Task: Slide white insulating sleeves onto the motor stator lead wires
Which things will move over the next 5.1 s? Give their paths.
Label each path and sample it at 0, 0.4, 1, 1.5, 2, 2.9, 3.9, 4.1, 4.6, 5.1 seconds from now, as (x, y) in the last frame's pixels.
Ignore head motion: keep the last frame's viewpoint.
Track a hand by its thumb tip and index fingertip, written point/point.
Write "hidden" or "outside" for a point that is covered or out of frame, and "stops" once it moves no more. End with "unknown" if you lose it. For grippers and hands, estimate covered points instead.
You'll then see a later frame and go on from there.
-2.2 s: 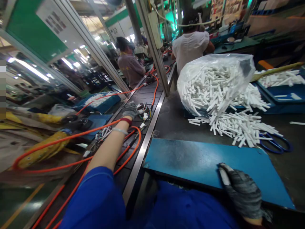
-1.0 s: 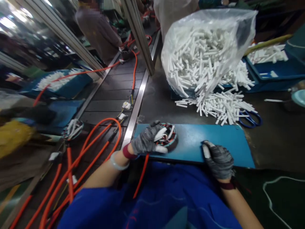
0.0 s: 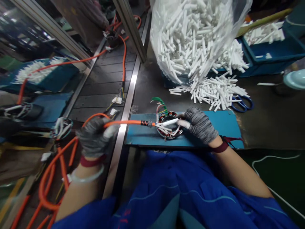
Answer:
motor stator with orange cable: (169, 125) (171, 123) (175, 125) (174, 124) (174, 127) stops
right hand: (177, 121)/(177, 117) (187, 124)/(188, 131) (188, 123)/(190, 129) (183, 121)/(190, 123) (190, 126)/(185, 118) (183, 127)/(175, 120) (182, 126)/(180, 114) (180, 122)/(178, 112) (194, 113)/(195, 101) (180, 116)/(176, 107)

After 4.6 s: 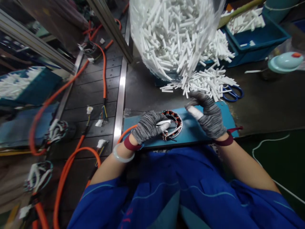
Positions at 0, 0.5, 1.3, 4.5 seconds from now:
motor stator with orange cable: (170, 125) (169, 125) (169, 125) outside
left hand: (169, 123)/(169, 121) (169, 122)/(169, 120) (159, 121)/(163, 118) (100, 103)/(96, 99)
right hand: (186, 109)/(185, 97) (173, 114)/(168, 105) (187, 127)/(184, 121) (187, 130)/(183, 126)

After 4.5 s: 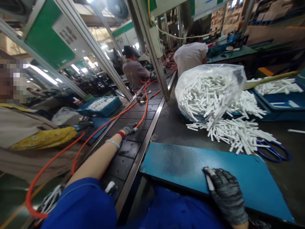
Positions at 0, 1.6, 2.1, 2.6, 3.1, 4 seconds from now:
motor stator with orange cable: (141, 97) hidden hidden (137, 117) (163, 149) (172, 157)

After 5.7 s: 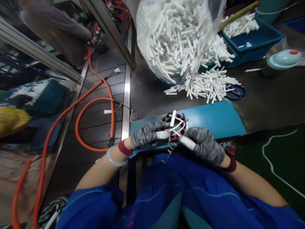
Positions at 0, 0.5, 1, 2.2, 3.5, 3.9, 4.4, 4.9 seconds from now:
motor stator with orange cable: (174, 126) (177, 130) (176, 134) (175, 135) (167, 125) stops
left hand: (171, 132)/(174, 125) (176, 129)/(171, 121) (169, 128)/(171, 122) unknown
right hand: (179, 134)/(183, 140) (186, 115)/(179, 113) (181, 122)/(174, 121) (188, 135)/(187, 128) (186, 119)/(181, 117) (178, 126)/(178, 124) (179, 129)/(181, 130) (179, 125)/(183, 132)

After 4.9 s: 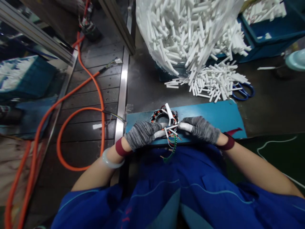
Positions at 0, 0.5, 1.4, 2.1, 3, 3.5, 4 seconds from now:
white insulating sleeve: hidden hidden (205, 96) (191, 124) (193, 116) stops
right hand: (177, 124)/(180, 132) (182, 135)/(183, 131) (202, 97)/(206, 95) (192, 125)/(187, 122) (185, 131)/(184, 123) (187, 126)/(178, 128) (185, 135)/(179, 134)

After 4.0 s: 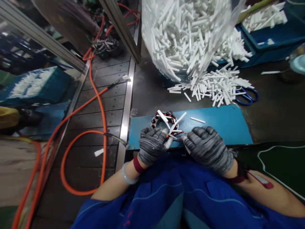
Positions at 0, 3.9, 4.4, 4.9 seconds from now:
motor stator with orange cable: (165, 125) (57, 120) stops
motor stator with orange cable: (113, 47) (112, 58) (118, 73) (131, 110)
left hand: (170, 135)/(168, 131) (123, 62)/(112, 50) unknown

